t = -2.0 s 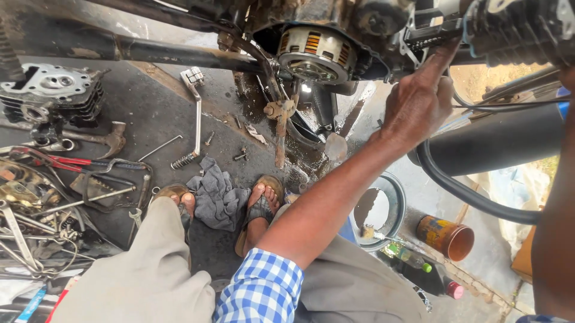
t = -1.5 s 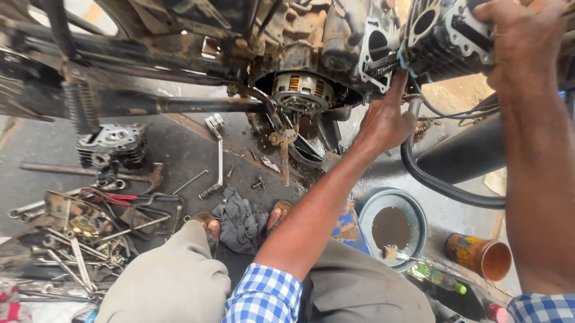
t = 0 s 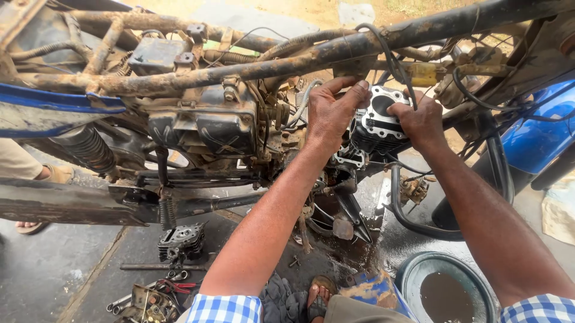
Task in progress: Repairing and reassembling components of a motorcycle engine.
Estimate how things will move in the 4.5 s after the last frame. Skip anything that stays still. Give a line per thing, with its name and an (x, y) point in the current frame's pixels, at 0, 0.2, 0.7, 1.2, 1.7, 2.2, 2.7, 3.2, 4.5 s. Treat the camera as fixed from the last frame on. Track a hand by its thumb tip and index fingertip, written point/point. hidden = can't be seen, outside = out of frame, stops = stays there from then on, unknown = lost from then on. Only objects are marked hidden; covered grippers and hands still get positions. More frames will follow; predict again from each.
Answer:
left hand: (363, 83)/(360, 77) (356, 64)/(358, 71) (364, 60)/(366, 58) (344, 40)/(342, 38) (349, 35)/(351, 30) (377, 34)/(364, 18) (352, 104)/(353, 103) (363, 78)/(359, 87) (376, 101)/(378, 99)
right hand: (392, 108)/(403, 95) (393, 109)/(393, 104) (395, 104)/(394, 94) (393, 108)/(392, 98) (393, 107)/(393, 94) (394, 110)/(395, 99) (389, 109)/(391, 106) stops

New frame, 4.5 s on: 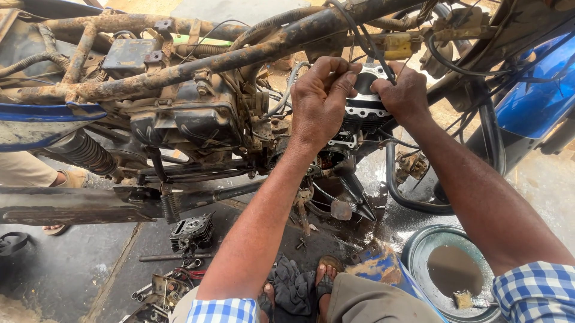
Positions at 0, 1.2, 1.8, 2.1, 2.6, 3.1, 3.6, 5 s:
left hand: (351, 73)/(352, 71) (354, 59)/(350, 66) (355, 47)/(346, 56) (347, 52)/(336, 62) (351, 61)/(348, 49) (359, 60)/(367, 58) (359, 72)/(363, 72) (327, 128)/(333, 120)
right hand: (377, 84)/(380, 75) (380, 82)/(381, 72) (379, 83)/(381, 70) (381, 83)/(381, 73) (379, 86)/(380, 73) (382, 87)/(386, 80) (386, 82)/(393, 71) (384, 90)/(393, 71)

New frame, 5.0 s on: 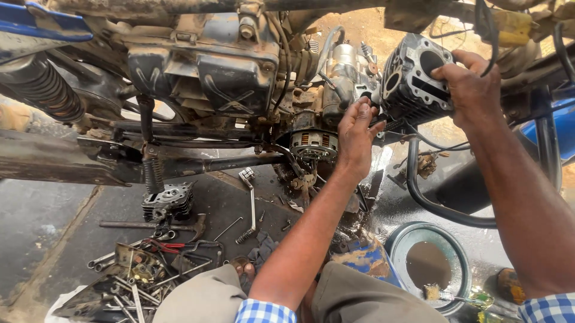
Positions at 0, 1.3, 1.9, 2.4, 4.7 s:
grey cloth rag: (264, 249) (264, 249) (264, 249) (264, 249) (288, 252)
left hand: (364, 105)/(367, 97) (392, 127)/(376, 94) (390, 127)/(377, 95) (382, 131)/(364, 93) (286, 266)/(277, 261)
right hand: (438, 73)/(450, 53) (459, 68)/(449, 70) (451, 72)/(437, 76) (440, 69)/(432, 77) outside

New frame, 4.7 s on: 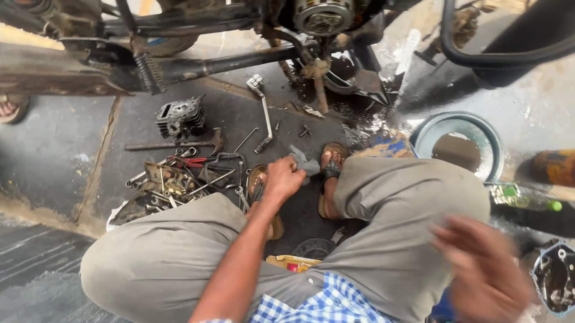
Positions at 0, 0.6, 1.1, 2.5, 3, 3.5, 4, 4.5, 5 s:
grey cloth rag: (304, 163) (292, 147) (301, 182) (321, 74) stops
small clear plastic packet with green label: hidden hidden hidden hidden hidden hidden (352, 133) (356, 53) (382, 34)
left hand: (303, 174)/(293, 172) (203, 141)/(195, 128) (296, 204)/(312, 209) (298, 107)/(297, 87) unknown
right hand: (464, 253)/(477, 225) (328, 219)/(337, 183) (311, 164)/(312, 167) outside (496, 285)/(505, 285) unknown

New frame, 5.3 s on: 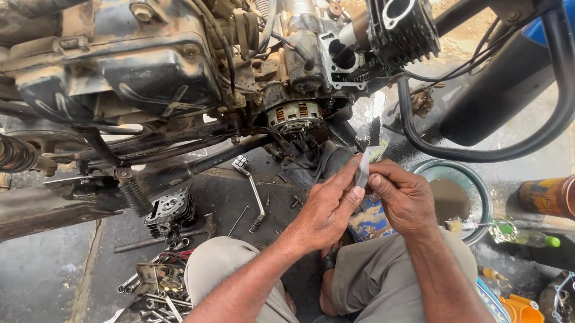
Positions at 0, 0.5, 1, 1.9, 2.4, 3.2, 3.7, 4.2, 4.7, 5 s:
small clear plastic packet with green label: (370, 161) (371, 159) (372, 160) (371, 158) (363, 163) (352, 156) (368, 160) (369, 165) (369, 168) (363, 171)
left hand: (360, 190)/(359, 156) (362, 185)/(362, 154) (362, 184)/(363, 153) (361, 176)/(359, 164) (350, 175)/(346, 189) (354, 176)/(346, 186) (353, 172)/(335, 163) (346, 158)/(352, 166) (349, 157)/(352, 154) (342, 156)/(344, 168)
right hand: (374, 181)/(366, 169) (370, 180)/(362, 169) (369, 182)/(364, 170) (360, 176)/(363, 174) (356, 179)/(359, 179) (362, 177)/(365, 171) (375, 172)/(372, 163) (375, 177)/(369, 170) (374, 181)/(366, 165) (366, 185)/(359, 172)

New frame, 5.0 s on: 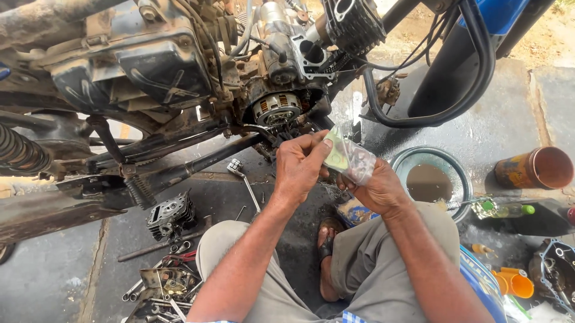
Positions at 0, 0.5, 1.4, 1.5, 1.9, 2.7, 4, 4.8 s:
small clear plastic packet with green label: (348, 157) (342, 155) (462, 277) (468, 283) (452, 272) (438, 248) (340, 184) (257, 191)
left hand: (328, 144)/(330, 155) (320, 141)/(328, 152) (458, 258)/(454, 242) (460, 268)/(459, 241) (442, 266)/(443, 250) (430, 269)/(429, 270) (347, 218)/(351, 210) (280, 200)/(289, 201)
right hand: (352, 170)/(344, 159) (343, 170)/(339, 161) (462, 286)/(452, 279) (467, 287)/(457, 280) (471, 292)/(456, 289) (437, 273)/(426, 261) unknown

